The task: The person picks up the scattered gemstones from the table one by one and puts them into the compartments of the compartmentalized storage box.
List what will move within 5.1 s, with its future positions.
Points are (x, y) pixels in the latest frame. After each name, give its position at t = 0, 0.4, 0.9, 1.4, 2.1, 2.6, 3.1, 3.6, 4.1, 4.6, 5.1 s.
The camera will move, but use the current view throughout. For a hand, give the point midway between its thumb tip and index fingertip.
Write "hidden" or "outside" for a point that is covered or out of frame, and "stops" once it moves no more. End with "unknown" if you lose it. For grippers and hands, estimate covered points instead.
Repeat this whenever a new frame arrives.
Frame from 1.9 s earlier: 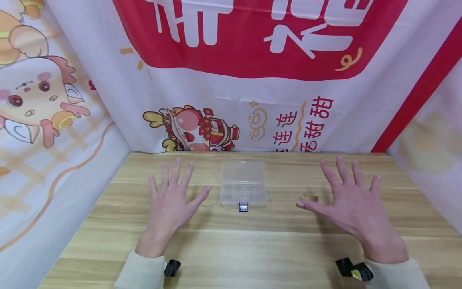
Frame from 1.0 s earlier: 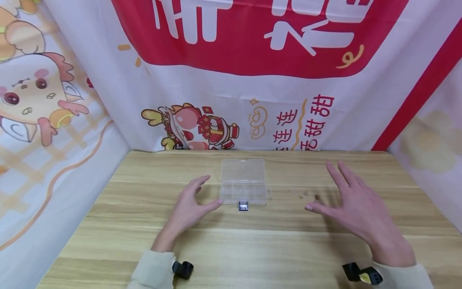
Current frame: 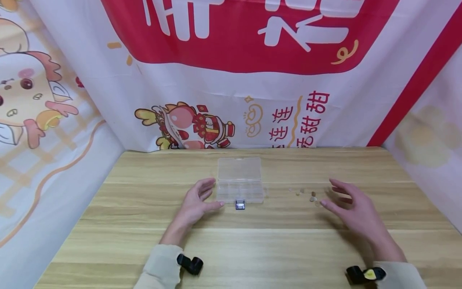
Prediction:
right hand: (322, 189) (323, 191) (322, 193) (322, 194) (321, 194) (316, 201) (314, 202) (314, 203) (314, 203) (315, 200) (314, 195)

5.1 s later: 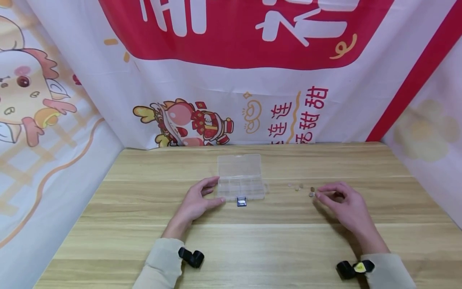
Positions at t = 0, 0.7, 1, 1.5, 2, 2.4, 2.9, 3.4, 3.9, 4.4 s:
small clear gemstone: (317, 191) (290, 183) (281, 183) (272, 185) (264, 186) (261, 187) (260, 189) (260, 189) hidden hidden
right hand: (313, 191) (287, 182) (278, 182) (269, 185) (261, 186) (258, 187) stops

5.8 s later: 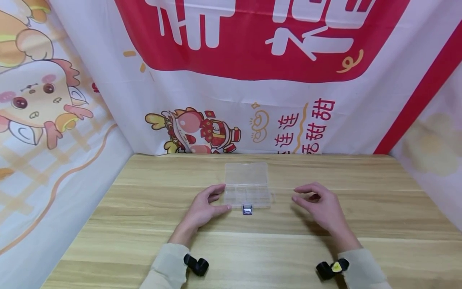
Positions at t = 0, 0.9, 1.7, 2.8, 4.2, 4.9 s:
right hand: (290, 192) (316, 196) (322, 199) (315, 205) stops

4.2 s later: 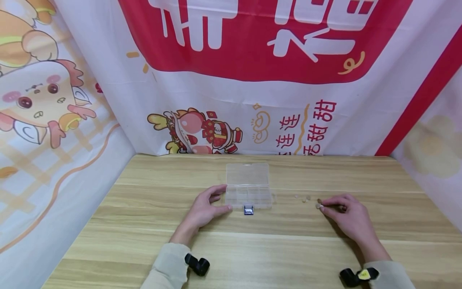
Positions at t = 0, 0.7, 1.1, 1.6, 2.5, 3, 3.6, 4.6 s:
small pale gemstone: (321, 206) (321, 205) (322, 205) (321, 205) (313, 196) (298, 191) (287, 190) (269, 189)
right hand: (316, 205) (317, 207) (318, 207) (319, 207) (309, 195) (295, 189) (284, 188) (267, 188)

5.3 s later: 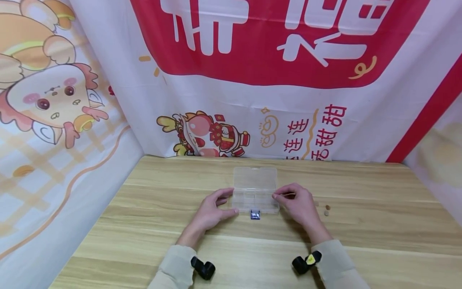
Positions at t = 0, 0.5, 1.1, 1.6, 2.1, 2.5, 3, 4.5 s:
right hand: (272, 193) (271, 194) (272, 194) (272, 194) (272, 195) (272, 194) (271, 194) (312, 189)

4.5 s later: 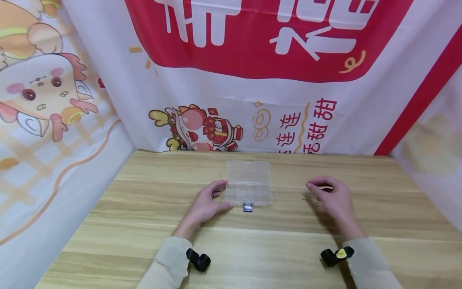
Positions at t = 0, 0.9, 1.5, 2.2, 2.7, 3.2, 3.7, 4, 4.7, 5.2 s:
small brown gemstone: (318, 198) (318, 198) (318, 198) (318, 198) (318, 198) (318, 198) (318, 196) (316, 192) (297, 186) (283, 185)
right hand: (304, 182) (321, 191) (317, 194) (315, 197) (315, 197) (315, 198) (315, 195) (313, 190) (294, 184) (279, 183)

